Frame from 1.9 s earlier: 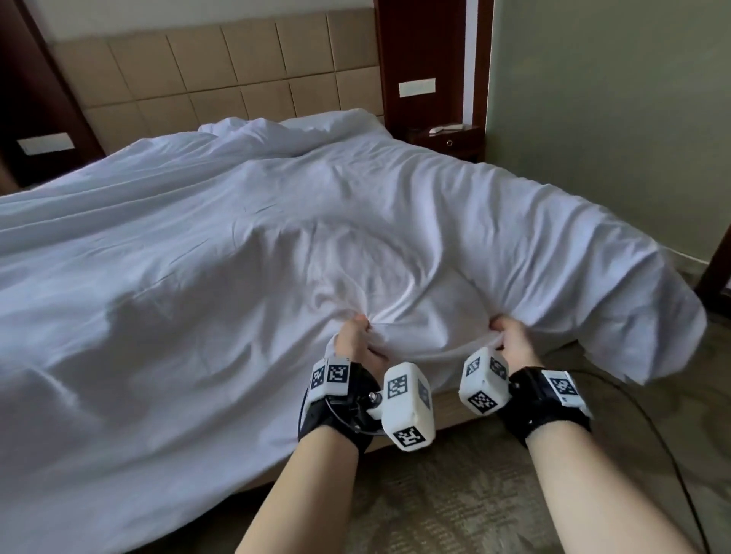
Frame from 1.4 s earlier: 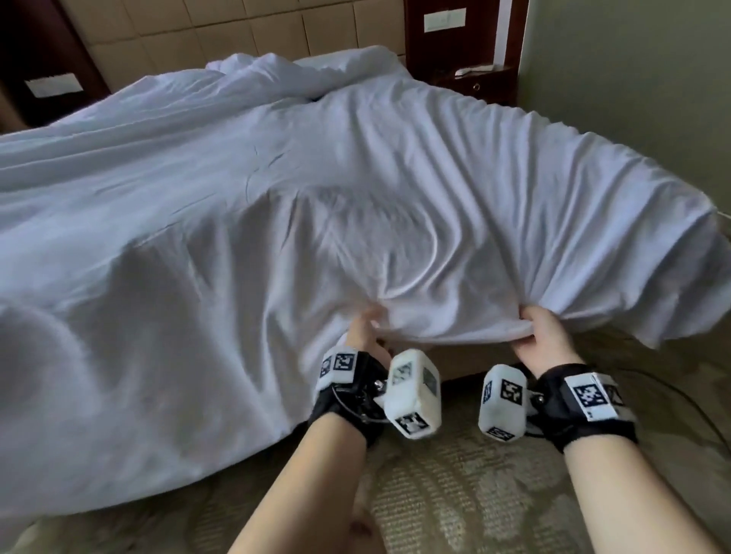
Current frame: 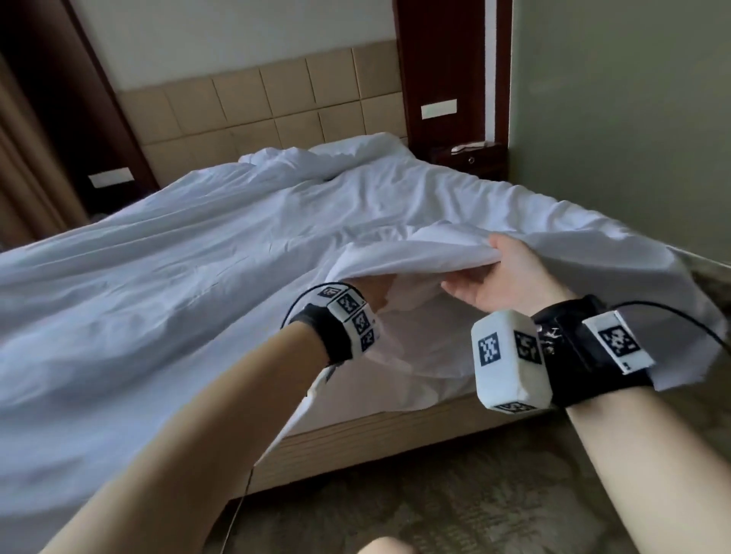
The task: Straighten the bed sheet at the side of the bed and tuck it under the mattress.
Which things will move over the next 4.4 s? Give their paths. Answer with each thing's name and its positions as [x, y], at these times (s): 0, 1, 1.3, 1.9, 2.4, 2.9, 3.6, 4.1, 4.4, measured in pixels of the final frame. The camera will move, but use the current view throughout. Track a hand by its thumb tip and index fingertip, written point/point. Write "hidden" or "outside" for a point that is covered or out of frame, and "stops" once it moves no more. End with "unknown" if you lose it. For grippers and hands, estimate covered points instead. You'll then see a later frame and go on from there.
white bed sheet (duvet cover): [308, 246] [339, 233] [332, 236] [329, 214] [340, 227] [337, 283] [323, 288] [323, 287] [322, 294]
left hand: [398, 295]/[386, 263] [360, 292]/[379, 283] [334, 276]/[355, 292] [311, 299]/[330, 259] [324, 305]/[314, 312] [336, 420]/[341, 436] [269, 412]/[282, 421] [200, 468]/[230, 438] [249, 454]/[254, 444]
right hand: [479, 233]/[456, 240] [441, 264]/[439, 269] [447, 271]/[432, 256] [454, 244]/[433, 236] [500, 242]/[475, 232] [465, 403]/[442, 371] [408, 370]/[392, 371] [471, 407]/[439, 369] [492, 412]/[465, 396]

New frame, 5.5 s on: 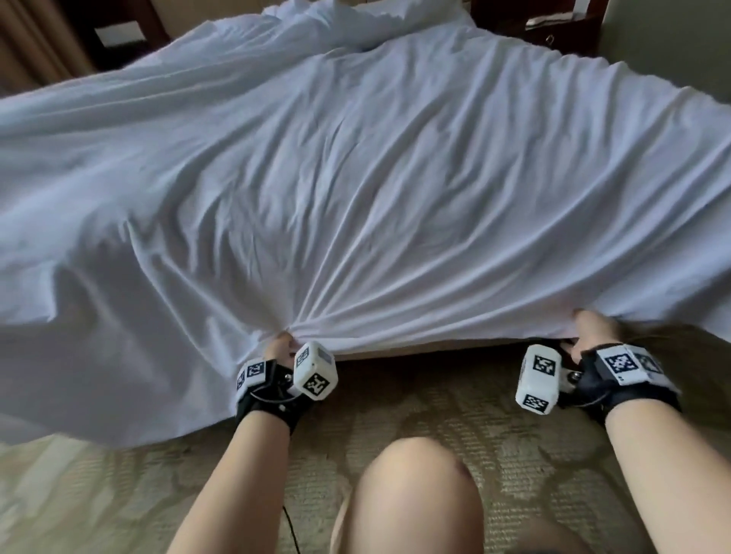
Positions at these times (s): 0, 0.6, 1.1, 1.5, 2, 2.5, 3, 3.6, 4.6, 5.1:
white bed sheet (duvet cover): [354, 188] [303, 204] [208, 225] [189, 202] [177, 155] [167, 135] [148, 159] [182, 215] [185, 222] [204, 228]
left hand: [292, 335]/[304, 334] [111, 362]/[123, 355] [159, 378]/[188, 382] [154, 344]/[152, 348] [19, 195]/[10, 193] [87, 223]/[99, 211] [147, 289]/[145, 302] [133, 382]/[156, 369] [71, 300]/[100, 296] [80, 332]/[125, 330]
right hand: [562, 312]/[574, 321] [336, 347]/[333, 351] [250, 332]/[247, 335] [223, 283]/[210, 279] [84, 240]/[103, 222] [126, 131]/[116, 131] [86, 136]/[21, 104] [196, 370]/[176, 346] [278, 302]/[256, 315] [326, 325]/[314, 341]

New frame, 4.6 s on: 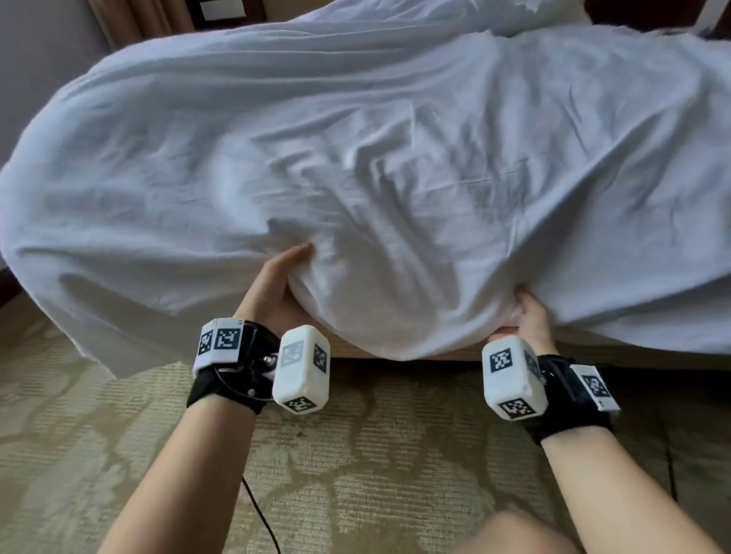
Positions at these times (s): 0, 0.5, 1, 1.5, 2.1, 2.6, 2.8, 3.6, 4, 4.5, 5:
white bed sheet (duvet cover): [377, 183] [392, 194] [386, 195] [308, 206] [216, 183] [255, 193] [265, 190] [421, 115] [421, 115] [421, 115] [357, 170]
left hand: [310, 244]/[342, 244] [288, 284]/[317, 291] [231, 315]/[272, 308] [66, 296]/[61, 339] outside [25, 280]/outside [27, 257]/outside outside outside outside [107, 111]/[84, 138]
right hand: [516, 281]/[493, 292] [568, 315]/[565, 332] [416, 351]/[417, 350] [237, 255]/[215, 246] [170, 256]/[144, 175] [226, 252]/[216, 226] [224, 248]/[217, 227] outside outside outside [126, 104]/[188, 136]

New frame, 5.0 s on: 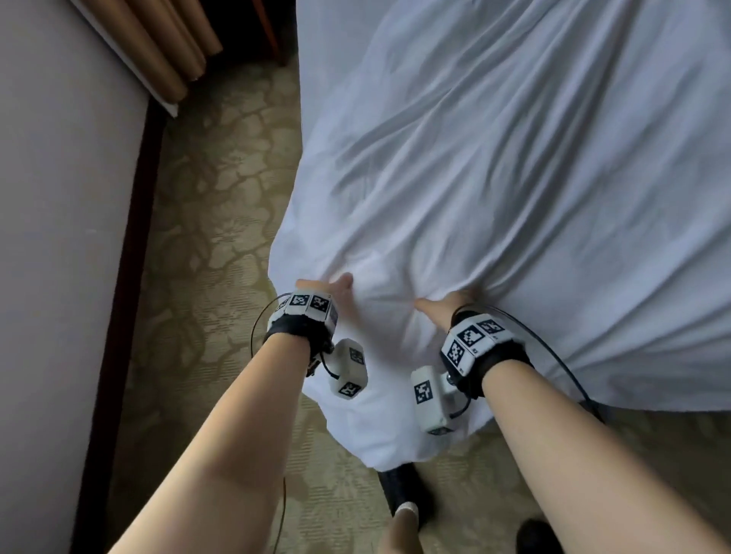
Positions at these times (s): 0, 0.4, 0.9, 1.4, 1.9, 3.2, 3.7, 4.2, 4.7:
white bed sheet (duvet cover): [503, 188] [511, 199] [502, 211] [486, 217] [486, 237] [569, 205] [567, 200] [579, 187] [565, 198]
left hand: [350, 276]/[315, 292] [302, 178]/[305, 182] [331, 240]/[311, 218] [323, 291]/[309, 301] [375, 411]/[355, 413] [477, 422]/[498, 403] [496, 419]/[499, 360] unknown
right hand: [411, 301]/[456, 302] [466, 243]/[469, 248] [456, 280]/[454, 278] [447, 382]/[479, 358] [456, 411]/[464, 417] [593, 432]/[582, 390] [674, 358]/[651, 362] [701, 286]/[654, 266] [605, 198]/[582, 229]

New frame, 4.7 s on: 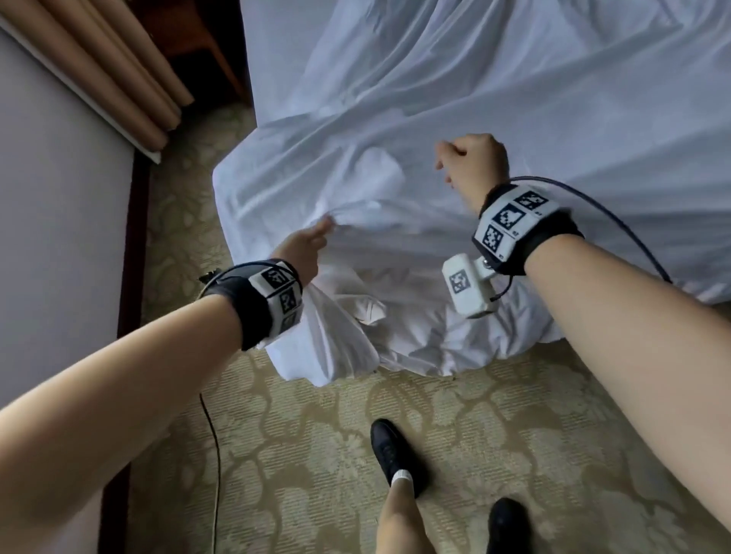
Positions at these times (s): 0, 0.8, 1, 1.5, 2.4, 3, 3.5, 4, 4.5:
white bed sheet (duvet cover): [495, 182] [450, 186] [462, 182] [454, 197] [372, 248] [381, 322] [383, 366] [379, 305] [393, 332]
right hand: [443, 148]/[435, 172] [327, 356]/[348, 344] [326, 456]/[341, 434] [361, 332]/[357, 313] [384, 331]/[388, 343] [398, 397]/[393, 399] [315, 355]/[315, 366] [358, 382]/[353, 386] [368, 322]/[363, 317]

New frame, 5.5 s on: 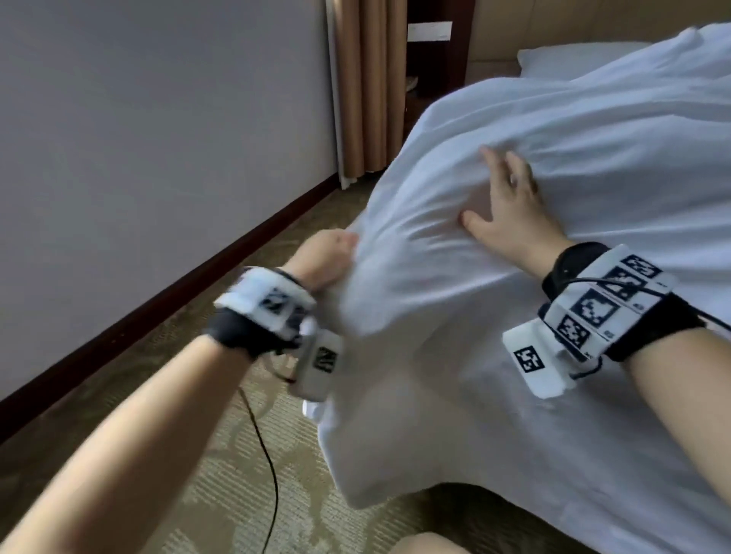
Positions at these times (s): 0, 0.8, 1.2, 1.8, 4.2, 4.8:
white bed sheet (duvet cover): [537, 274] [521, 277] [483, 259] [481, 246] [557, 287] [537, 298]
left hand: [351, 236]/[357, 259] [331, 299]/[335, 308] [350, 271]/[355, 272] [364, 267]/[362, 266] [349, 354]/[370, 378] [367, 419]/[378, 412]
right hand: [463, 215]/[482, 146] [441, 292]/[429, 260] [416, 257]/[426, 232] [382, 244]/[377, 233] [432, 379]/[409, 364] [500, 430]/[492, 419]

